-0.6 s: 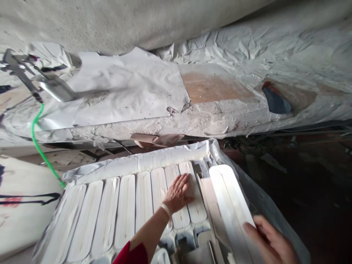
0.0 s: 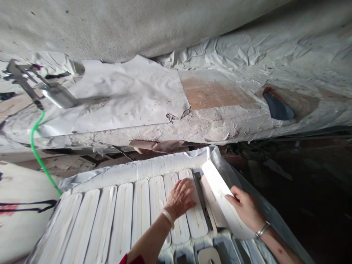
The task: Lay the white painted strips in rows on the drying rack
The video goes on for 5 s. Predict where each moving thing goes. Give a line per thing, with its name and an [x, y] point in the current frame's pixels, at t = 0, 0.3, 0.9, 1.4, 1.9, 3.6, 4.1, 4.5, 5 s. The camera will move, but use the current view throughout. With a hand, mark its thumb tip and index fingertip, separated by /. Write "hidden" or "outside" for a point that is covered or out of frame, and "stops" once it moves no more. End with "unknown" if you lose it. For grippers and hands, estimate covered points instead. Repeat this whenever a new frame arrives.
white strip with beige fabric: [227, 199] [215, 192] [209, 198] [208, 198] hidden [211, 200] stops
white strip with beige fabric: hidden hidden hidden hidden hidden hidden hidden [273, 254] [248, 195]
left hand: [194, 204]/[194, 188] [195, 200]/[193, 181] [196, 197]/[194, 178] [200, 195]/[198, 178] [201, 199]/[200, 181] [204, 213]/[200, 185] [207, 214]/[202, 184] [207, 213]/[201, 184] [207, 211]/[203, 184]
right hand: [226, 196]/[234, 203] [218, 190]/[224, 196] [211, 197]/[217, 204] [211, 196]/[216, 202] unknown

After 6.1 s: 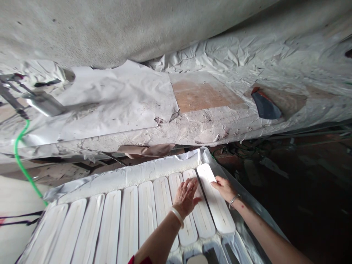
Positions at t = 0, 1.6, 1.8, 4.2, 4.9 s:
white strip with beige fabric: [216, 198] [213, 196] [211, 192] [169, 223] [169, 223]
left hand: [199, 200]/[198, 183] [205, 198]/[200, 179] [206, 198]/[200, 179] unknown
right hand: [211, 183]/[218, 187] [210, 190]/[213, 185] [214, 213]/[209, 197] outside outside

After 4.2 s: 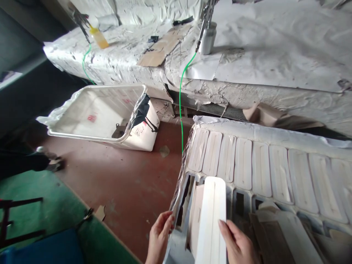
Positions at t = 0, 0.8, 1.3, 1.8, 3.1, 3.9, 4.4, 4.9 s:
white strip with beige fabric: [212, 224] [198, 210] [191, 207] [190, 208] [187, 202] stops
white strip with beige fabric: hidden hidden hidden hidden [302, 255] outside [278, 252] [235, 222]
left hand: [174, 217]/[174, 215] [187, 233]/[186, 222] unknown
right hand: [216, 220]/[215, 230] [201, 202]/[202, 211] [194, 200]/[196, 210] [195, 200]/[196, 210] unknown

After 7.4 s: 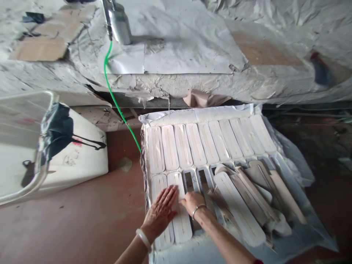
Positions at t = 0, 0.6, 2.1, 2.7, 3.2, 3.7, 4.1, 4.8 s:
white strip with beige fabric: [239, 208] [238, 207] [222, 206] [209, 212] [200, 205] [196, 204] stops
white strip with beige fabric: hidden hidden hidden [250, 199] [250, 199] [250, 199] [250, 198] [261, 199]
left hand: [174, 210]/[178, 192] [178, 211]/[181, 193] [183, 211]/[184, 193] unknown
right hand: [180, 201]/[185, 204] [240, 208]/[246, 205] [225, 218]/[224, 224] [212, 220]/[213, 229] [202, 200]/[206, 208] [199, 199]/[201, 206] [249, 199]/[249, 192] [264, 198]/[262, 204]

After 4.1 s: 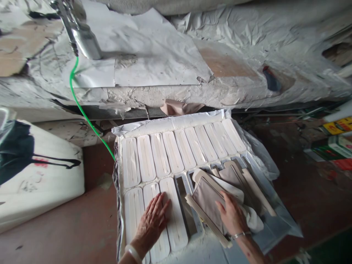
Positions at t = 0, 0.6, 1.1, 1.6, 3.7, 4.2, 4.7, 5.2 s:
white strip with beige fabric: hidden hidden hidden [224, 200] [211, 211] [193, 210] [190, 208] [190, 207]
white strip with beige fabric: [219, 199] [226, 199] [226, 200] hidden [255, 188] stops
white strip with beige fabric: [229, 188] hidden hidden hidden [266, 179] stops
left hand: [163, 215]/[169, 202] [170, 216]/[171, 200] [172, 216]/[174, 201] [174, 215]/[176, 201] [174, 219]/[177, 200] [176, 216]/[177, 199] [177, 211]/[180, 195] [180, 211]/[181, 193]
right hand: [220, 201]/[220, 193] [231, 197]/[230, 203] [221, 203]/[226, 181] unknown

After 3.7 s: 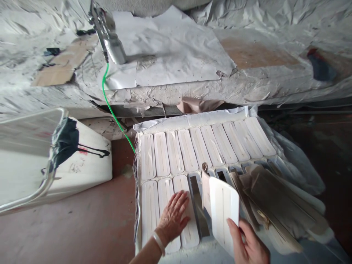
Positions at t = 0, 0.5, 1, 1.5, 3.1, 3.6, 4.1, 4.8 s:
white strip with beige fabric: [224, 216] [206, 212] [203, 209] [203, 208] [206, 204] stops
white strip with beige fabric: [289, 202] [289, 202] [289, 202] [289, 202] hidden hidden [259, 208] [222, 204]
left hand: [186, 216]/[189, 198] [187, 213]/[189, 197] [189, 210]/[192, 193] [192, 209]/[193, 192] [200, 219]/[196, 194] [202, 219]/[195, 193] [200, 211]/[198, 191] [205, 207]/[206, 190]
right hand: [228, 220]/[228, 222] [208, 204]/[213, 213] [203, 197]/[210, 203] [204, 197]/[208, 203] unknown

